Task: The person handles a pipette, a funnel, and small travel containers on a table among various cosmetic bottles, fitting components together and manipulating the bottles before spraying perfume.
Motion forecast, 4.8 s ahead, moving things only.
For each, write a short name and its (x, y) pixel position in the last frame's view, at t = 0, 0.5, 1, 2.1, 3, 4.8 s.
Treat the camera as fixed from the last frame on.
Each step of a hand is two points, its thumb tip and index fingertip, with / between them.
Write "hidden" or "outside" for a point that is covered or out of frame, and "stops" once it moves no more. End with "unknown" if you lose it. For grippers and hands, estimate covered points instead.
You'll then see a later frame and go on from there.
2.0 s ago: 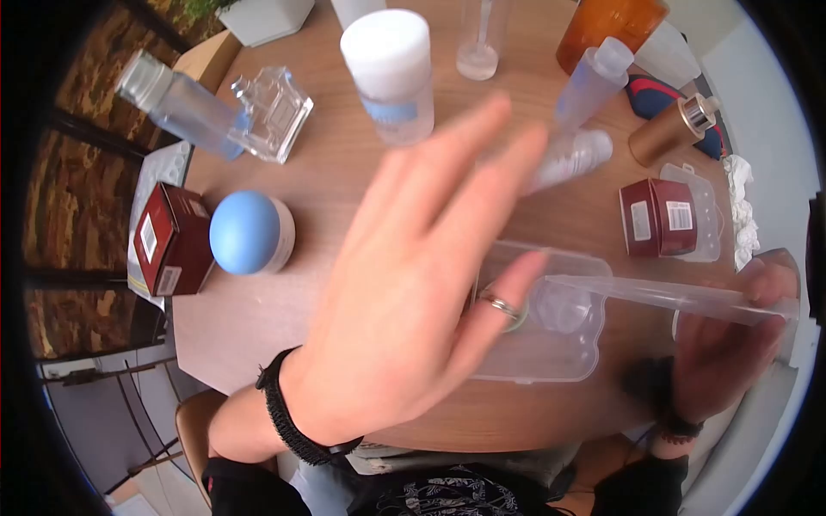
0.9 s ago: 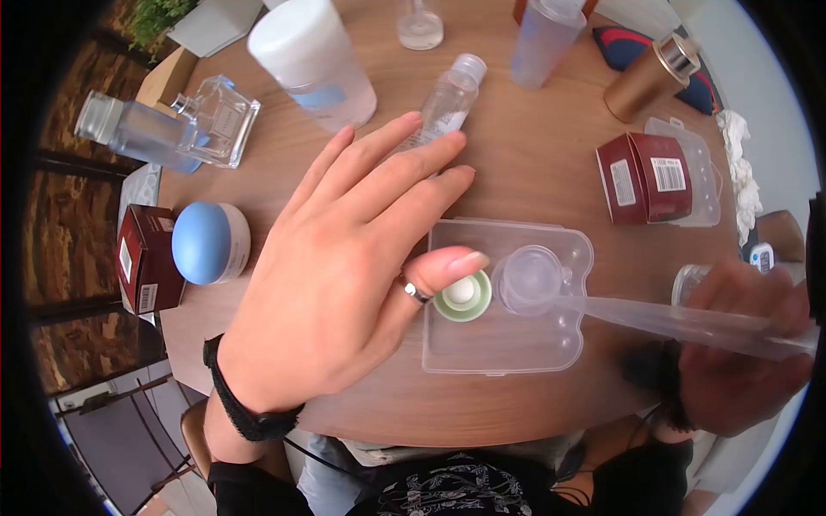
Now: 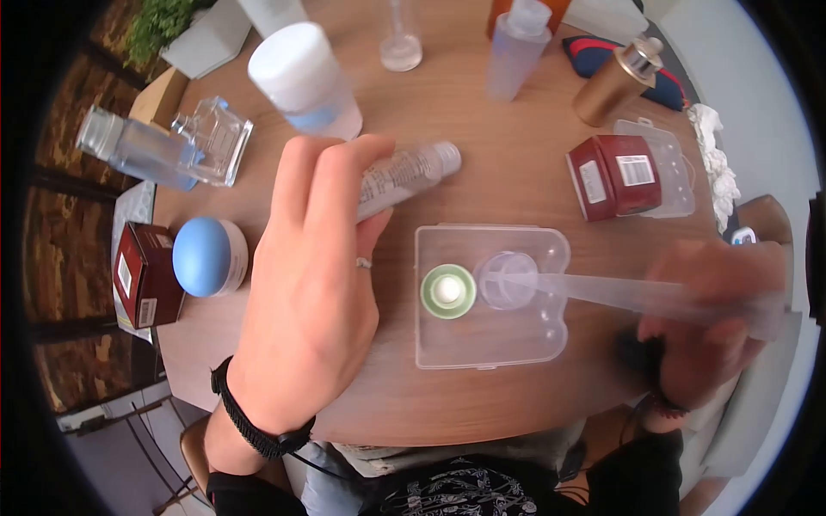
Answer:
small clear capped bottle with pink label: (403, 177) (422, 112) (337, 108) (377, 227) (383, 178) (383, 178)
clear plastic pipette: (645, 298) (637, 309) (657, 289) (645, 279) (643, 289) (622, 348)
left hand: (357, 228)/(390, 157) (376, 173)/(386, 116) (366, 196)/(380, 100) (409, 232)/(404, 187) (457, 402)/(283, 299) (492, 329)/(492, 273)
right hand: (735, 328)/(706, 270) (695, 375)/(692, 299) (687, 377)/(672, 304) (732, 309)/(685, 239) (721, 349)/(680, 271) (672, 367)/(676, 349)

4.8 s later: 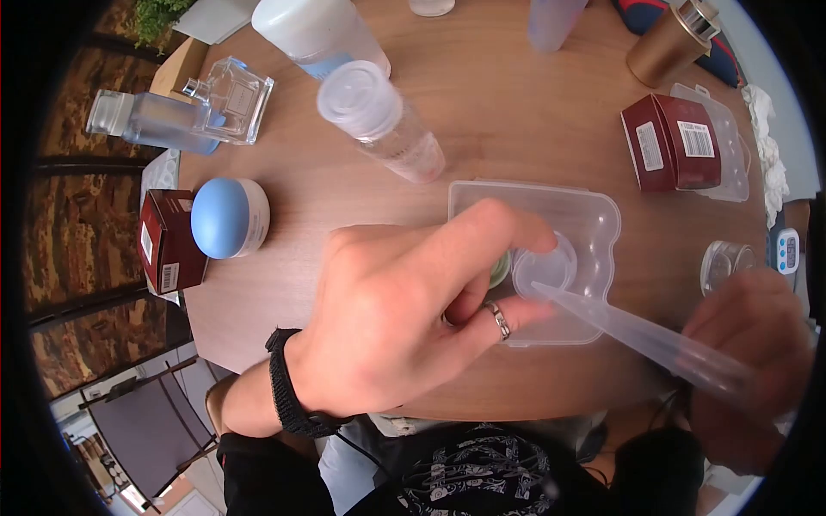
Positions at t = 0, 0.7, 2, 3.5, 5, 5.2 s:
clear plastic pipette: (665, 348) (682, 345) (664, 367) (741, 293) (721, 309) (717, 288)
small clear plastic funnel: (543, 268) (540, 266) (542, 258) (543, 243) (537, 255) (529, 255)
left hand: (527, 309)/(531, 244) (524, 308)/(531, 239) (522, 308)/(528, 240) (530, 291)/(506, 200) (545, 327)/(465, 182) (515, 317)/(457, 177)
right hand: (713, 384)/(718, 360) (723, 477)/(732, 379) outside/(693, 407) unknown

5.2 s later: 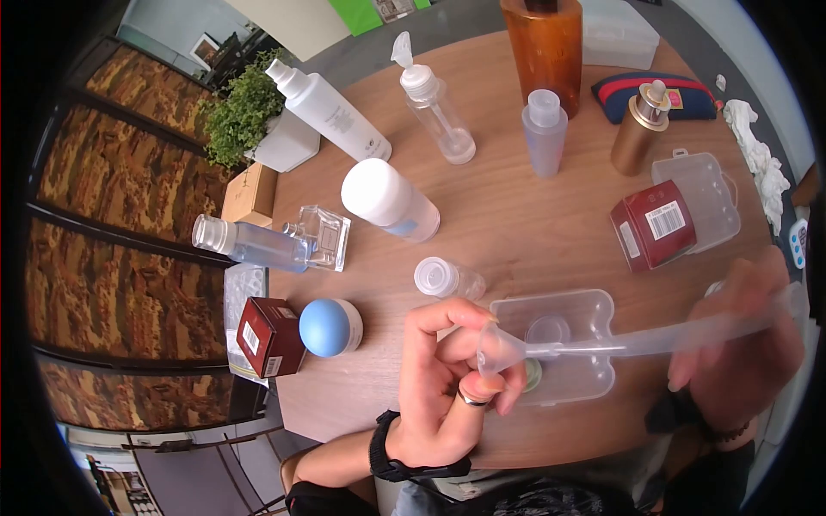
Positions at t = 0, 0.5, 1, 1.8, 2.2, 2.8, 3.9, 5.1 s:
clear plastic pipette: (671, 338) (674, 332) (680, 323) (679, 313) (674, 315) (666, 309) (665, 311) (654, 308)
small clear plastic funnel: (505, 350) (505, 354) (504, 361) (494, 350) (494, 352) (492, 352) (484, 351) (480, 344)
left hand: (497, 380)/(470, 313) (497, 390)/(471, 317) (495, 410)/(463, 318) (488, 385)/(474, 311) (487, 391)/(473, 312) (490, 392)/(469, 313) (481, 390)/(458, 311) (484, 380)/(442, 311)
right hand: (777, 287)/(750, 303) (785, 272)/(748, 284) (777, 263)/(748, 258) (781, 265)/(748, 200) (776, 270)/(747, 222) (761, 249)/(733, 244) (777, 250)/(737, 193) (764, 251)/(734, 235)

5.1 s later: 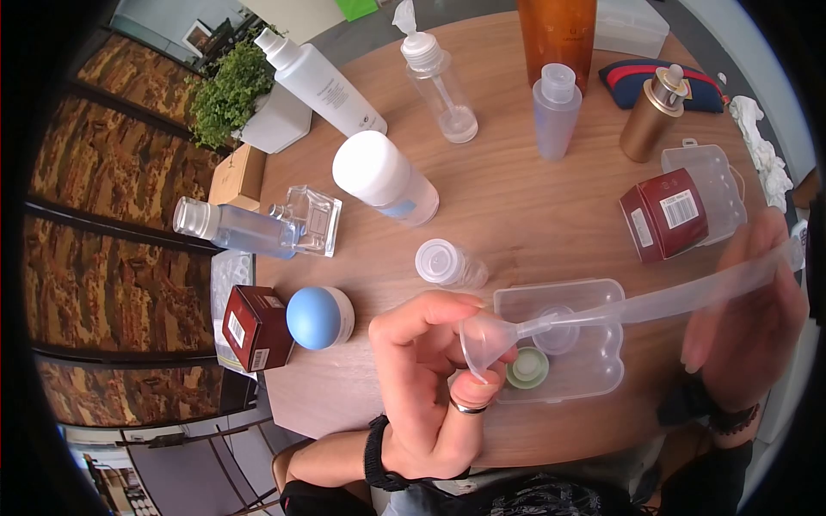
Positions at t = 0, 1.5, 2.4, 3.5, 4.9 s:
clear plastic pipette: (671, 301) (656, 294) (664, 296) (721, 309) (672, 298)
small clear plastic funnel: (490, 339) (464, 321) (479, 347) (510, 334) (485, 330)
left hand: (496, 381)/(447, 301) (465, 348)/(423, 275) (479, 386)/(417, 298) (504, 367)/(497, 296) (485, 366)/(442, 284)
right hand: (782, 247)/(752, 229) (774, 255)/(716, 257) (774, 252)/(735, 229) (802, 288)/(782, 210) (780, 278)/(739, 244)

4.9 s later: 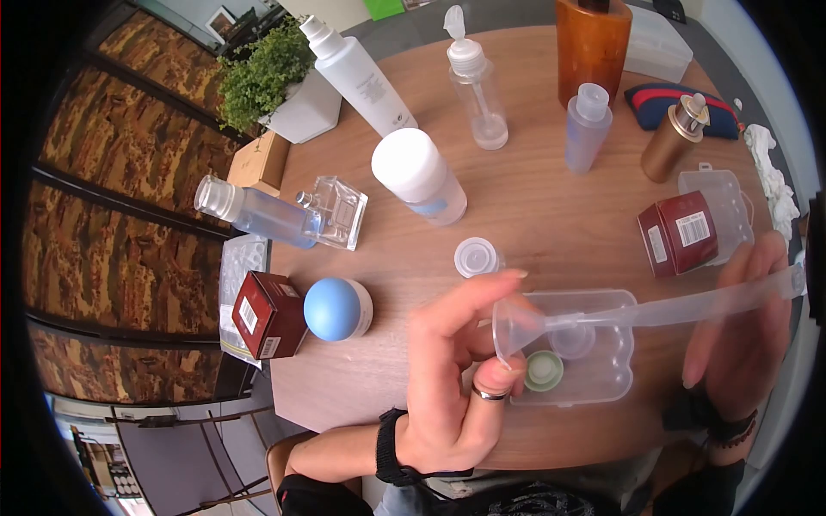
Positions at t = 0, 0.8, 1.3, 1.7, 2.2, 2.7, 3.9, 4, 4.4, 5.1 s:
clear plastic pipette: (684, 308) (689, 305) (681, 317) (679, 306) (674, 291) (679, 287) (689, 298) (691, 295) (689, 296) (668, 312)
small clear plastic funnel: (520, 325) (512, 332) (511, 327) (509, 327) (527, 331) (522, 327) (514, 326) (510, 324) (514, 327) (491, 326)
left hand: (520, 359)/(481, 280) (522, 367)/(491, 286) (511, 363)/(497, 280) (504, 364)/(487, 277) (526, 371)/(487, 285) (521, 358)/(496, 292) (517, 365)/(477, 282) (512, 357)/(488, 285) (524, 371)/(478, 281) (494, 374)/(463, 260)
right hand: (782, 292)/(747, 262) (791, 282)/(761, 268) (778, 302)/(745, 284) (764, 273)/(744, 259) (775, 252)/(736, 250) (781, 248)/(746, 240) (786, 265)/(759, 246) (787, 265)/(760, 246) (786, 268)/(758, 247) (745, 302)/(733, 264)

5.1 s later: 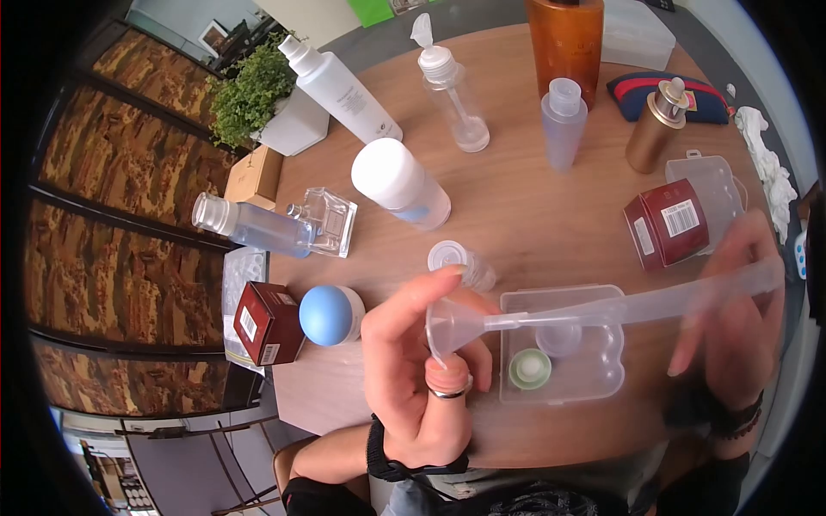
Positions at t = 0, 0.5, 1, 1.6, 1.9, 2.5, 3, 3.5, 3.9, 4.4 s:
clear plastic pipette: (652, 306) (669, 305) (680, 296) (674, 302) (666, 299) (689, 288) (742, 177) (717, 199) (716, 198) (693, 221)
small clear plastic funnel: (457, 325) (492, 343) (485, 337) (487, 338) (480, 332) (486, 332) (550, 329) (564, 334) stops
left hand: (460, 371)/(434, 263) (482, 394)/(453, 288) (490, 386)/(460, 301) (481, 380)/(459, 297) (484, 376)/(465, 285) (484, 376)/(460, 279) (535, 350)/(548, 290) (546, 358)/(539, 264) (478, 296)/(373, 211) (494, 283)/(468, 238)
right hand: (732, 292)/(721, 252) (780, 248)/(738, 240) (793, 256)/(762, 208) (786, 256)/(754, 235) (778, 255)/(739, 246) (790, 258)/(744, 222) unknown

